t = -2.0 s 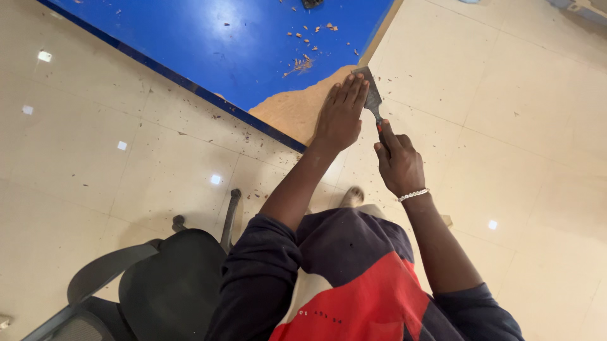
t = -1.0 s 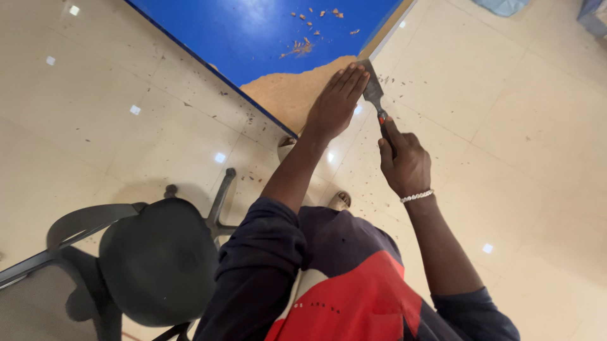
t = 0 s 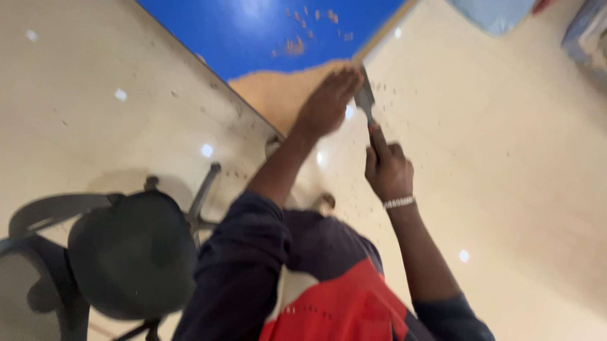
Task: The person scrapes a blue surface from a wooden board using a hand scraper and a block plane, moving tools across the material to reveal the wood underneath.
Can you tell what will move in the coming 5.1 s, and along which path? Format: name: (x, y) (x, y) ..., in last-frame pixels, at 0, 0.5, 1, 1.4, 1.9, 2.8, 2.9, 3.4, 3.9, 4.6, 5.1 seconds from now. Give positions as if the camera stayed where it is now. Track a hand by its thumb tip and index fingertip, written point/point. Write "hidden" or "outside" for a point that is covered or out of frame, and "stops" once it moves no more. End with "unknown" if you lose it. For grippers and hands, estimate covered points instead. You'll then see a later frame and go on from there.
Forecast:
wide metal chisel scraper with dark handle: (370, 117) (368, 111) (368, 94) (372, 104) (370, 111) (359, 111) (359, 111) (361, 113) (365, 113) (364, 101) (370, 115)
left hand: (340, 101)/(359, 71) (342, 98)/(360, 68) (340, 88)/(361, 55) (344, 99)/(365, 65) (339, 106)/(362, 71) (336, 114)/(353, 74) (337, 109)/(353, 68) (341, 119)/(359, 69) (360, 113)/(360, 71) (362, 119)/(362, 73) (361, 126)/(367, 75)
right hand: (372, 147)/(379, 120) (367, 142)/(373, 116) (370, 130)/(375, 101) (373, 138)/(379, 110) (368, 144)/(375, 114) (357, 148)/(364, 119) (356, 144)/(363, 114) (359, 146)/(365, 116) (362, 144)/(367, 121) (363, 141)/(370, 111) (370, 142)/(374, 113)

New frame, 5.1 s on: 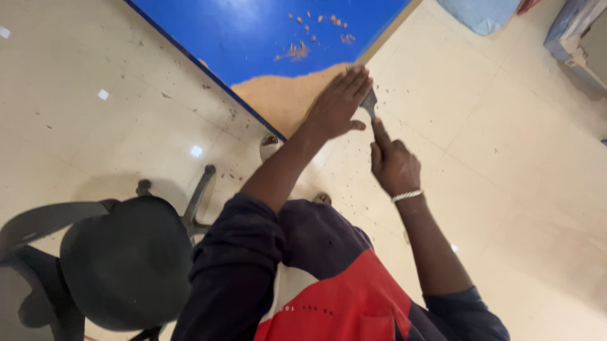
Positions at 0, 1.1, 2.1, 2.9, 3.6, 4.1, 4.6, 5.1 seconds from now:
wide metal chisel scraper with dark handle: (373, 115) (373, 113) (371, 120) (366, 121) (361, 113) (340, 123) (336, 123) (333, 117)
left hand: (362, 126)/(369, 75) (351, 129)/(368, 69) (359, 126)/(371, 72) (365, 124)/(368, 91) (364, 118)/(362, 77) (339, 142)/(330, 89) (336, 139)/(330, 90) (331, 128)/(326, 78)
right hand: (373, 142)/(377, 114) (374, 143)/(380, 120) (372, 143)/(376, 115) (364, 155)/(370, 131) (360, 145)/(364, 117) (346, 155)/(348, 130) (340, 157)/(338, 126) (341, 152)/(337, 120)

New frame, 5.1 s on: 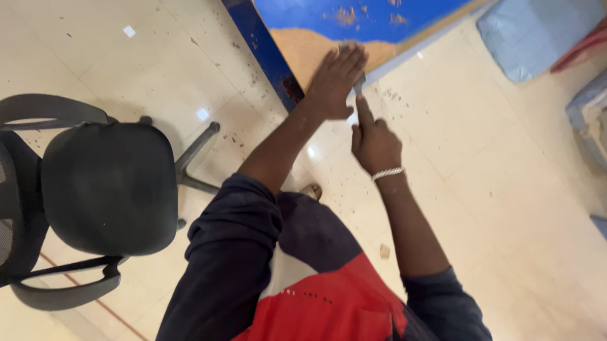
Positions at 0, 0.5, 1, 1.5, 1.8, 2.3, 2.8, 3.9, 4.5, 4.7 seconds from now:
left hand: (352, 105)/(363, 51) (378, 107)/(363, 92) (375, 100)/(376, 80) (369, 112)/(369, 90) (376, 94)/(378, 62) (374, 80)/(378, 68) (370, 83)/(367, 73) (374, 104)/(352, 95) (372, 105)/(350, 91) (371, 111)/(355, 93)
right hand: (355, 128)/(362, 94) (356, 128)/(360, 100) (355, 125)/(362, 94) (348, 136)/(354, 103) (361, 126)/(365, 92) (359, 124)/(363, 89) (355, 123)/(357, 91) (354, 124)/(355, 92) (351, 126)/(353, 93) (348, 132)/(351, 100)

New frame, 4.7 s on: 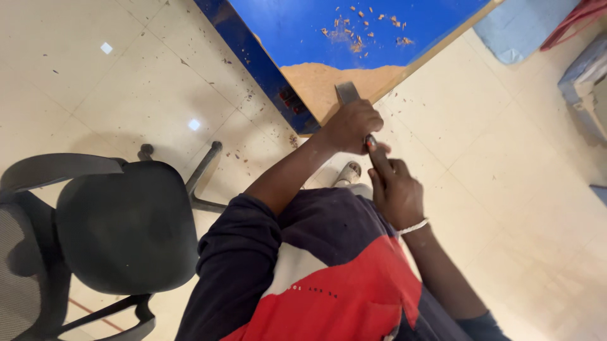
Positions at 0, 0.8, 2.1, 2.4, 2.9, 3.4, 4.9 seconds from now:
wide metal chisel scraper with dark handle: (366, 135) (365, 139) (369, 131) (368, 131) (381, 116) (395, 98) (336, 133)
left hand: (388, 147)/(371, 129) (383, 149)/(385, 103) (390, 134)/(377, 84) (387, 119)/(374, 73) (395, 107)/(378, 66) (388, 103)/(364, 74) (334, 133)/(335, 95)
right hand: (370, 172)/(372, 142) (366, 170)/(368, 142) (371, 169)/(369, 140) (373, 159)/(372, 132) (399, 143)/(398, 121) (421, 122)/(410, 101) (336, 169)/(342, 141)

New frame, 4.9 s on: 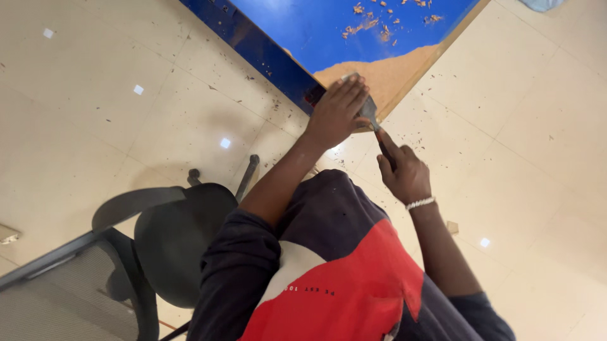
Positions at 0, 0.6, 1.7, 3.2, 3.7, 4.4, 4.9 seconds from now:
wide metal chisel scraper with dark handle: (374, 122) (377, 104) (388, 138) (398, 121) (395, 123) (402, 111) (409, 113)
left hand: (370, 122)/(365, 85) (376, 102)/(378, 65) (383, 133)/(387, 101) (393, 115)/(397, 85) (387, 117)/(393, 93) (398, 105)/(397, 76) (401, 110)/(403, 78)
right hand: (380, 158)/(381, 129) (378, 136)/(384, 112) (385, 177)/(392, 152) (394, 153)/(400, 125) (392, 156)/(397, 130) (404, 142)/(408, 119) (410, 148)/(415, 123)

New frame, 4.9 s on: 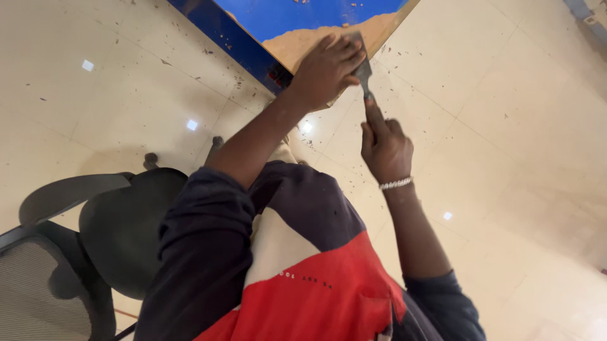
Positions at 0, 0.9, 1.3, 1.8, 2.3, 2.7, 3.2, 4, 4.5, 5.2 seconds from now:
wide metal chisel scraper with dark handle: (366, 90) (359, 81) (362, 93) (358, 96) (366, 91) (372, 88) (370, 86) (367, 100) (369, 103) (363, 70)
left hand: (358, 86)/(361, 52) (351, 77)/(351, 48) (357, 92)/(356, 63) (350, 90)/(350, 61) (359, 82)/(361, 54) (365, 77)/(368, 49) (363, 81)/(365, 52) (353, 90)/(357, 65) (356, 95)/(357, 72) (348, 70)/(344, 44)
right hand: (366, 127)/(371, 100) (358, 116)/(362, 87) (362, 132)/(366, 103) (357, 129)/(361, 100) (364, 124)/(375, 100) (371, 114)/(378, 86) (369, 123)/(375, 95) (364, 131)/(371, 102) (366, 135)/(373, 105) (367, 105)/(366, 76)

